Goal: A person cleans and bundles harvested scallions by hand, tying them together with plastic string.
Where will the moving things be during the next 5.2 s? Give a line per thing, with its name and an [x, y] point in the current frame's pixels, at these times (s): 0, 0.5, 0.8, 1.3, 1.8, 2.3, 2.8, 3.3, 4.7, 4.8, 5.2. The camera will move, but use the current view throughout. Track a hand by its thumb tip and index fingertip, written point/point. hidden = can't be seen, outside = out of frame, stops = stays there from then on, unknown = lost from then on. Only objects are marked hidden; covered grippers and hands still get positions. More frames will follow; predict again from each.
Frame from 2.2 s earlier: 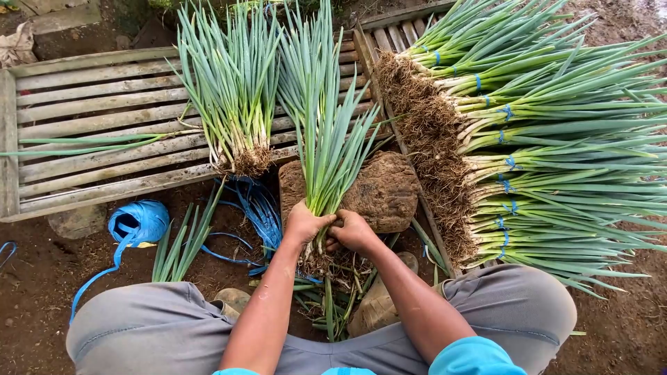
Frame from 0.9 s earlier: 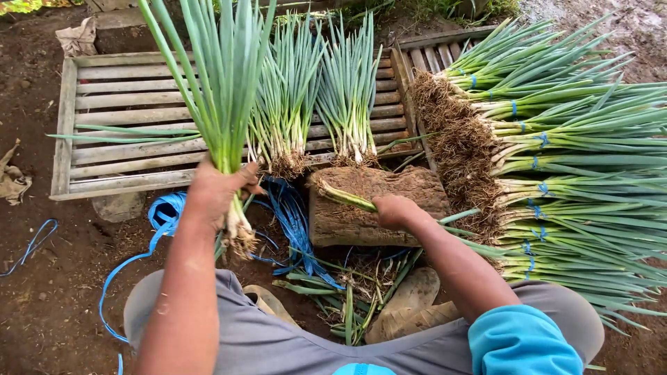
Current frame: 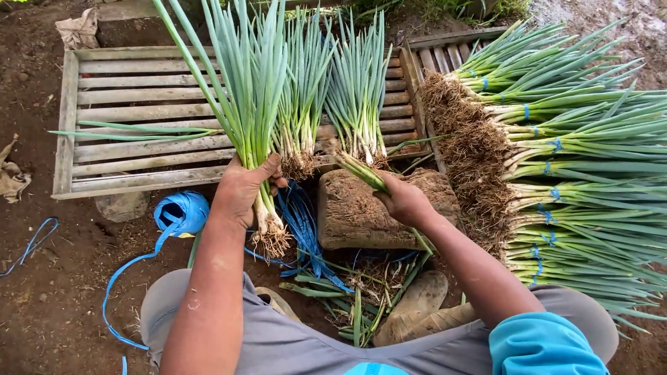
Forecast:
large bunch of scallions: [250, 130] [255, 130] [262, 131] [277, 132] [343, 181] [347, 188] [349, 188] stops
small bunch of scallions: [394, 195] [433, 189] [424, 173] [397, 177] [406, 173] [412, 176] [410, 174] [406, 184] [380, 195] hidden hidden
left hand: [277, 155]/[264, 156] [281, 154]/[267, 153] [288, 158]/[273, 157] [302, 163]/[289, 156] [363, 204]/[361, 197] [366, 214]/[359, 212] [367, 213]/[359, 214] [368, 215]/[360, 215] [358, 203]/[369, 212] [355, 205]/[367, 213] [368, 210]/[362, 211]
right hand: [374, 197]/[383, 189] [411, 202]/[407, 195] [418, 186]/[416, 190] [401, 187]/[414, 171] [391, 216]/[411, 201] [393, 215]/[412, 194] [385, 219]/[392, 220] [394, 232]/[393, 237] [386, 234]/[380, 219] [383, 254]/[379, 236] [379, 249]/[376, 242]

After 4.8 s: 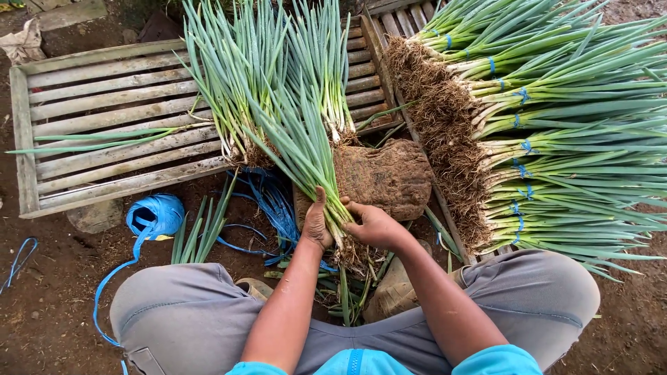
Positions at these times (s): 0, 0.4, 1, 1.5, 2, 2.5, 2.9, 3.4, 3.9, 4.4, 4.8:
large bunch of scallions: [313, 172] [312, 167] [313, 171] [318, 171] [317, 169] [310, 170] [279, 175] [314, 172] [275, 179] [239, 193] [270, 177]
wooden block: [365, 183] [365, 183] [365, 183] [365, 183] [365, 183] [365, 183] [365, 183] [365, 183] [365, 183] [362, 183] [348, 176]
left hand: [318, 185]/[334, 192] [334, 189]/[330, 191] [340, 193]/[329, 195] [339, 193]/[333, 198] [339, 184]/[334, 193] [341, 192]/[334, 200] [326, 194]/[319, 191] [344, 222]/[344, 204] [312, 223]/[313, 203] [284, 214]/[277, 203] [312, 220]/[306, 219]
right hand: [346, 230]/[343, 213] [343, 226]/[340, 219] [346, 231]/[347, 223] [343, 233]/[345, 228] [325, 221]/[335, 220] [333, 233]/[349, 222] [336, 232]/[347, 202] [343, 190]/[340, 185] [360, 176]/[370, 159] [406, 181]/[430, 199] [344, 134]/[358, 124]

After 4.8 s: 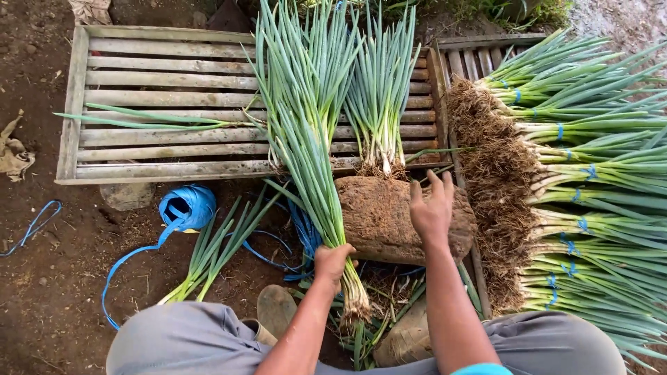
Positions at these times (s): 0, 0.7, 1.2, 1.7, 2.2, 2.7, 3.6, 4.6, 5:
large bunch of scallions: [318, 198] [238, 139] [272, 144] [287, 186] [287, 186] [291, 170] [270, 142] [290, 164] [296, 165]
left hand: [351, 253]/[343, 249] [289, 177]/[288, 144] [322, 188]/[321, 151] [334, 236]/[340, 181] [329, 238]/[338, 182] [329, 223]/[331, 185] [318, 173]/[307, 158] [328, 200]/[342, 185] [338, 204]/[340, 200]
right hand: [415, 182]/[429, 173] [371, 148]/[387, 138] [393, 145]/[394, 139] [364, 252]/[356, 239] [358, 258]/[348, 243] [355, 260]/[345, 251] [387, 169]/[392, 168] [372, 250]/[367, 234] [367, 258]/[361, 246]

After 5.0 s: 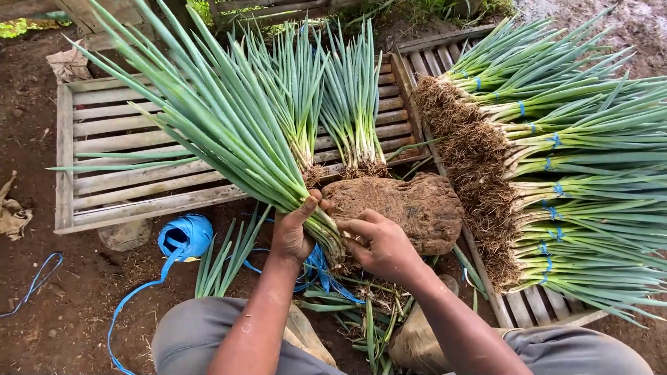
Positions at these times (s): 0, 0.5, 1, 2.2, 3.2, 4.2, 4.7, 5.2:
large bunch of scallions: [266, 167] [267, 167] [272, 161] [295, 172] [303, 171] [306, 175] [336, 174] [333, 163]
short piece of blue plastic string: hidden hidden hidden hidden hidden [387, 212] [394, 177] [398, 169]
left hand: [312, 196]/[314, 193] [319, 196]/[311, 196] [322, 196]/[313, 187] [337, 200]/[327, 200] [321, 215]/[311, 213] [346, 214]/[338, 205] [370, 219]/[364, 212] [369, 202]/[364, 203]
right hand: [347, 242]/[341, 232] [341, 242]/[332, 225] [341, 243]/[332, 229] [427, 189]/[445, 181] [359, 262]/[351, 254] [399, 163]/[400, 168] [421, 142]/[415, 145] [426, 137]/[420, 143]

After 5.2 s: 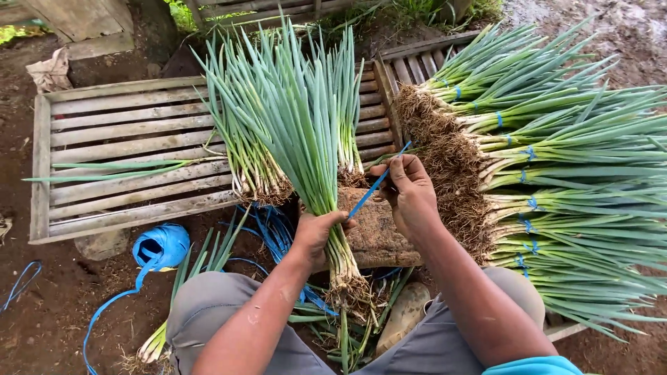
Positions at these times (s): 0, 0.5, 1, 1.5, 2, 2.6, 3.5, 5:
large bunch of scallions: [313, 177] [333, 171] [354, 182] [370, 190] [362, 187] [364, 186] [365, 192] [368, 198]
short piece of blue plastic string: [375, 185] [372, 200] [369, 204] [355, 215] hidden hidden [360, 222] [373, 227]
left hand: [348, 216]/[343, 216] [360, 202]/[337, 209] [373, 206]/[354, 224] [361, 231]/[350, 223] [364, 236]/[358, 223] [359, 221]/[369, 220] [362, 218]/[355, 223] [357, 229]/[352, 235]
right hand: [401, 156]/[395, 161] [392, 182]/[389, 187] [377, 202]/[377, 204] [383, 209]/[382, 211] [370, 217]/[370, 214] [361, 222]/[361, 217] [366, 233]/[364, 228] [389, 222]/[381, 225]

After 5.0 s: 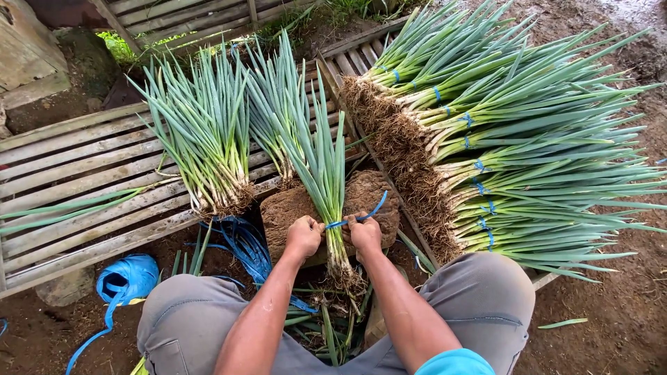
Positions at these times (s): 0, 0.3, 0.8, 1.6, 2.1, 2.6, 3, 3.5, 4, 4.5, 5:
large bunch of scallions: [328, 196] [328, 195] [329, 194] [328, 195] [333, 196] [332, 191] [306, 185] [317, 189] [327, 193] [329, 191] [331, 189]
short piece of blue plastic string: [339, 223] [338, 221] [331, 214] [330, 215] [335, 215] [336, 212] [294, 214] [293, 220] [289, 223] [297, 217] hidden
left hand: [323, 228]/[319, 235] [324, 225]/[321, 232] [322, 211]/[323, 220] [323, 210]/[324, 219] [325, 213]/[325, 221] [331, 208]/[327, 218] [325, 222]/[317, 219] [322, 226]/[319, 225] [310, 234]/[320, 223] [316, 229]/[326, 223] [330, 222]/[332, 217]
right hand: [353, 216]/[347, 219] [355, 216]/[351, 219] [333, 222]/[335, 225] [332, 229]/[322, 234] [339, 236]/[325, 240] [368, 197]/[353, 192] [337, 216]/[339, 209] [329, 233]/[326, 227] stops

